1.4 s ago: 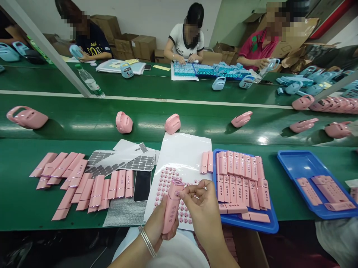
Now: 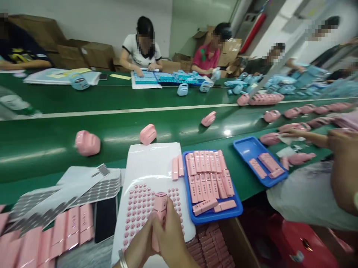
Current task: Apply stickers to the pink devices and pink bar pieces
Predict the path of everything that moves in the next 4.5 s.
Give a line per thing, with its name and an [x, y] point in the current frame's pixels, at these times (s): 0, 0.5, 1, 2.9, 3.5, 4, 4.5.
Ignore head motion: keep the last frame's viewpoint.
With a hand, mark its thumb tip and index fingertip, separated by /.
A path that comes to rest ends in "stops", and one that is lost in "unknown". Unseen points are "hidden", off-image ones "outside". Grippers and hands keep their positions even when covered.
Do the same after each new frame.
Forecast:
pink bar piece: [159, 216] [220, 181] hidden hidden hidden hidden hidden
pink device with handle: [148, 134] [148, 134] [148, 134] hidden outside outside outside
left hand: [156, 213]/[165, 224] [148, 135]/[145, 133] [168, 135]/[194, 138] unknown
right hand: [161, 210]/[166, 194] [219, 182]/[220, 178] unknown

